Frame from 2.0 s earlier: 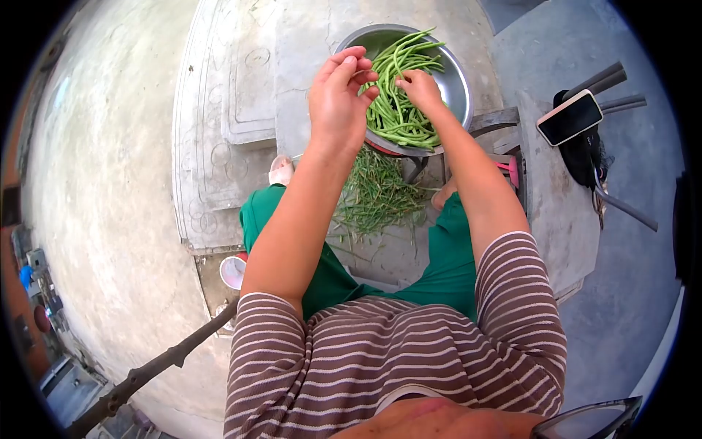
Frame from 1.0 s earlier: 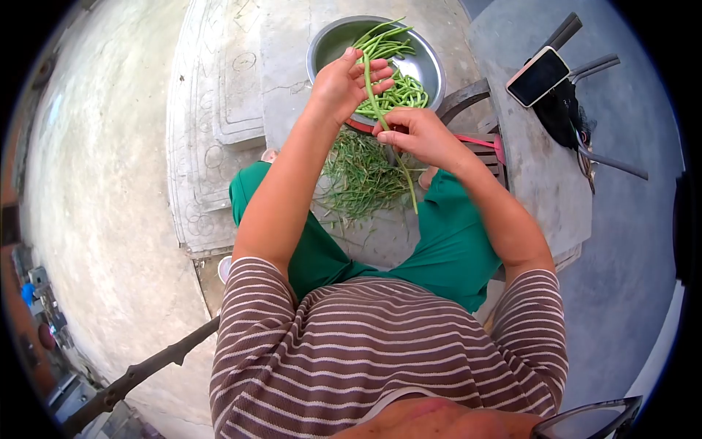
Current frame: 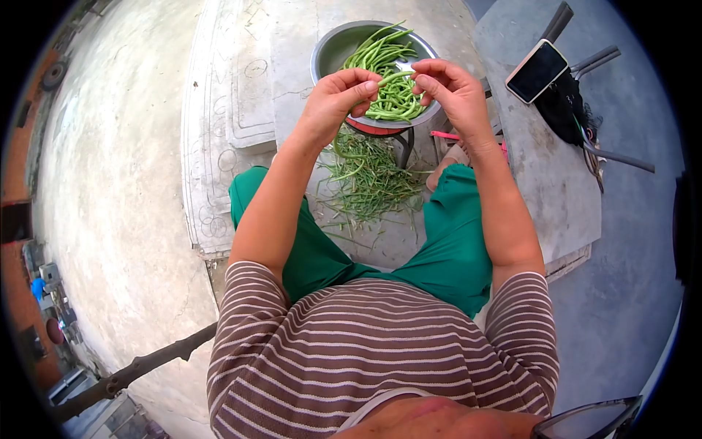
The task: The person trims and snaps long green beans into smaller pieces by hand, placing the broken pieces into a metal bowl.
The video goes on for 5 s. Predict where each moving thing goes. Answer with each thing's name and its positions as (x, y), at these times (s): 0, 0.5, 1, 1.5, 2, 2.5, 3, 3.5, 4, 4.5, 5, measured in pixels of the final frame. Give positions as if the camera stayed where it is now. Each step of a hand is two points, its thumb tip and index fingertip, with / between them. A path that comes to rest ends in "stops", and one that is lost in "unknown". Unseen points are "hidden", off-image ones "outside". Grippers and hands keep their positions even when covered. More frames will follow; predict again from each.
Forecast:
long green bean: (378, 83) (385, 88) (378, 84) (362, 110) (364, 86) (374, 93) (378, 97) (380, 93) (379, 91) (383, 96) (381, 97)
left hand: (374, 83)/(381, 83) (390, 97)/(388, 89) (376, 85)/(379, 82) (368, 75)/(374, 57) (357, 88)/(358, 91) (372, 90)/(369, 95) (377, 95)/(370, 103) (377, 96)/(371, 100) (372, 88)/(369, 91) (385, 100)/(378, 98) (375, 99)/(372, 95)
right hand: (421, 77)/(416, 68) (405, 89)/(405, 83) (390, 81)/(386, 81) (397, 90)/(392, 81) (425, 78)/(413, 79) (404, 97)/(398, 94) (394, 104)/(388, 97) (406, 86)/(398, 80) (397, 99)/(388, 106) (420, 75)/(413, 74) (397, 100)/(386, 109)

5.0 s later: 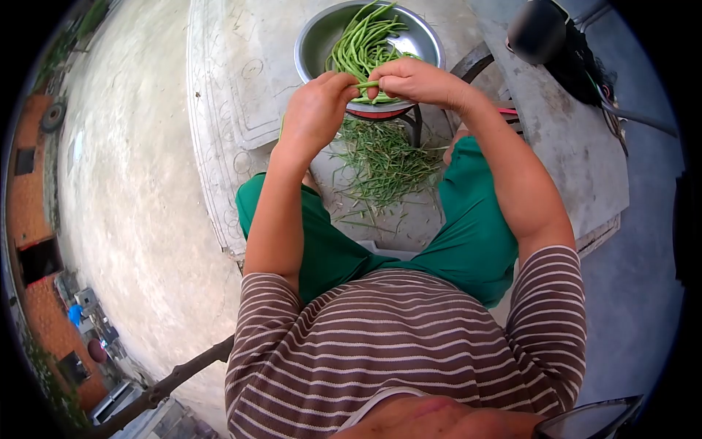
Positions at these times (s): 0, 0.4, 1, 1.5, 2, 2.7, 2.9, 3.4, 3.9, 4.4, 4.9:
right hand: (381, 85)/(372, 96) (400, 52)/(389, 53) (384, 83)/(375, 85) (374, 80)/(373, 89) (393, 89)/(379, 91) (377, 68)/(373, 80) (375, 82)/(370, 85) (389, 53)/(384, 63) (381, 73)/(373, 74) (378, 82)/(375, 83) (380, 66)/(381, 70)

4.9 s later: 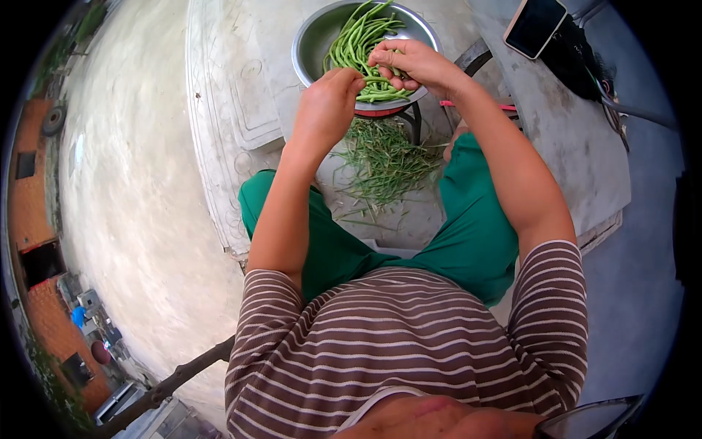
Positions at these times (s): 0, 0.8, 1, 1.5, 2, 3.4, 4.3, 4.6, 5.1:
long green bean: (367, 79) (360, 67) (359, 70) (362, 69) (354, 63) hidden hidden hidden hidden
long green bean: hidden hidden hidden hidden hidden (357, 53) (359, 7) (330, 71) (362, 65)
left hand: (360, 80)/(357, 77) (342, 75)/(349, 84) (343, 73)/(344, 79) (350, 75)/(345, 78) (354, 65)/(357, 71) (276, 43)/(290, 41) (331, 47)/(345, 45) (323, 45)/(341, 41) (350, 62)/(367, 68)
right hand: (375, 64)/(377, 68) (388, 62)/(372, 62) (389, 70)/(369, 74) (377, 65)/(367, 70) (359, 61)/(361, 54) (358, 60)/(359, 47) (382, 20)/(376, 12) (380, 123)/(367, 113) (405, 41)/(399, 35)

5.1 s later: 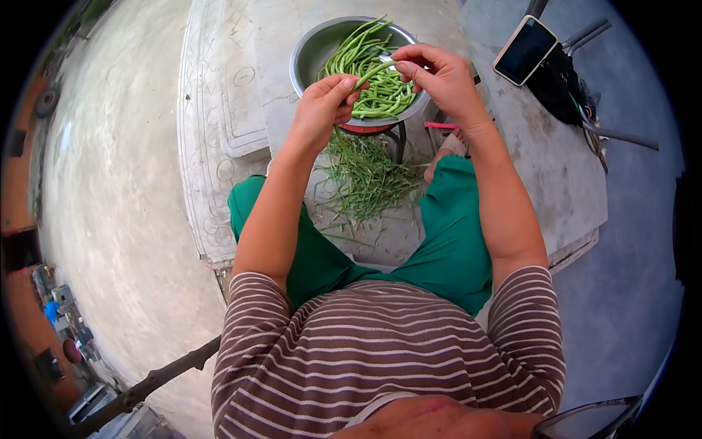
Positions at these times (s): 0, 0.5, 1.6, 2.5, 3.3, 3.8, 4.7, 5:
long green bean: (361, 81) (363, 80) (362, 91) (362, 92) (357, 93) (362, 92) (359, 92) (355, 97)
left hand: (350, 78)/(364, 85) (362, 83)/(362, 82) (360, 94)/(356, 90) (357, 96)/(353, 92) (356, 97)/(351, 94) (363, 99)/(358, 96) (352, 97)/(347, 95) (351, 97)/(347, 95)
right hand: (404, 63)/(399, 56) (398, 68)/(392, 66) (377, 87)/(372, 84) (386, 81)/(380, 80) (387, 90)/(378, 93) (380, 75)/(373, 75) (384, 84)/(379, 82) (391, 67)/(382, 73)

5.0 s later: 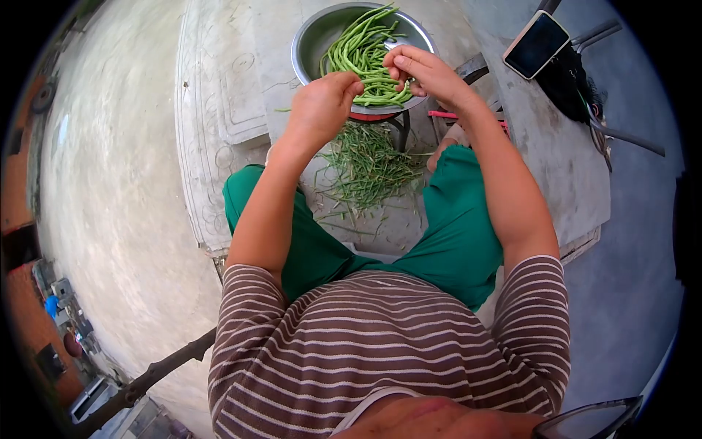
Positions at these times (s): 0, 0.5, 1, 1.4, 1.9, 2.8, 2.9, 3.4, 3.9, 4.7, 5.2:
long green bean: (363, 83) (369, 87) (366, 88) (372, 86) (367, 88) (366, 82) (367, 78) (361, 63) (357, 65) (362, 61) hidden
left hand: (359, 84)/(354, 82) (360, 93)/(353, 92) (361, 91)/(356, 88) (366, 91)/(359, 89) (368, 89)/(362, 87) (363, 87)/(361, 83) (362, 79)/(359, 75) (354, 63)/(362, 59) (348, 60)/(359, 54) (357, 61)/(362, 68) (387, 98)/(388, 110)
right hand: (401, 54)/(391, 60) (391, 79)/(383, 80) (371, 91)/(372, 97) (387, 80)/(376, 79) (404, 52)/(391, 55) (373, 88)/(377, 80) (373, 84)/(378, 76) (377, 43)/(376, 50) (369, 59)/(366, 53) (366, 55)/(357, 51) (385, 22)/(373, 23)

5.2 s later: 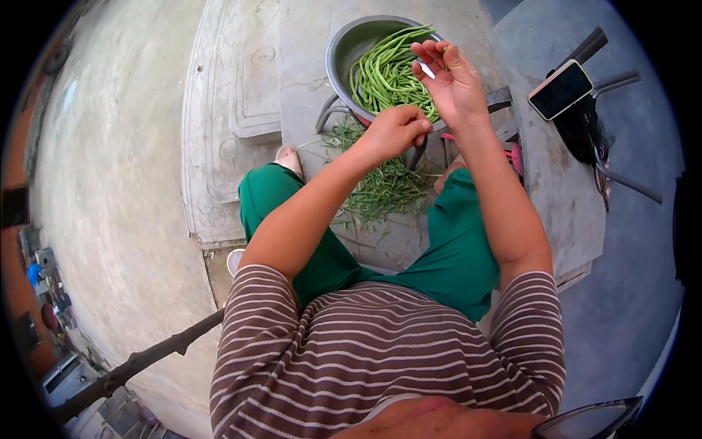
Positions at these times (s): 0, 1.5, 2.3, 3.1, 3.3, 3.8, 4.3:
long green bean: hidden (465, 26) (420, 44) (383, 71) (398, 89) (414, 95) (458, 87)
left hand: (428, 122)/(426, 133) (402, 91)/(407, 91) (380, 75)/(389, 67) (377, 80)/(391, 80) (397, 98)/(408, 94) (407, 103)/(416, 98) (398, 116)/(402, 131)
right hand: (446, 50)/(433, 48) (487, 49)/(472, 45) (449, 92)/(442, 84) (403, 157)/(390, 153) (449, 79)/(444, 58) (464, 76)/(459, 68) (581, 82)/(581, 79)

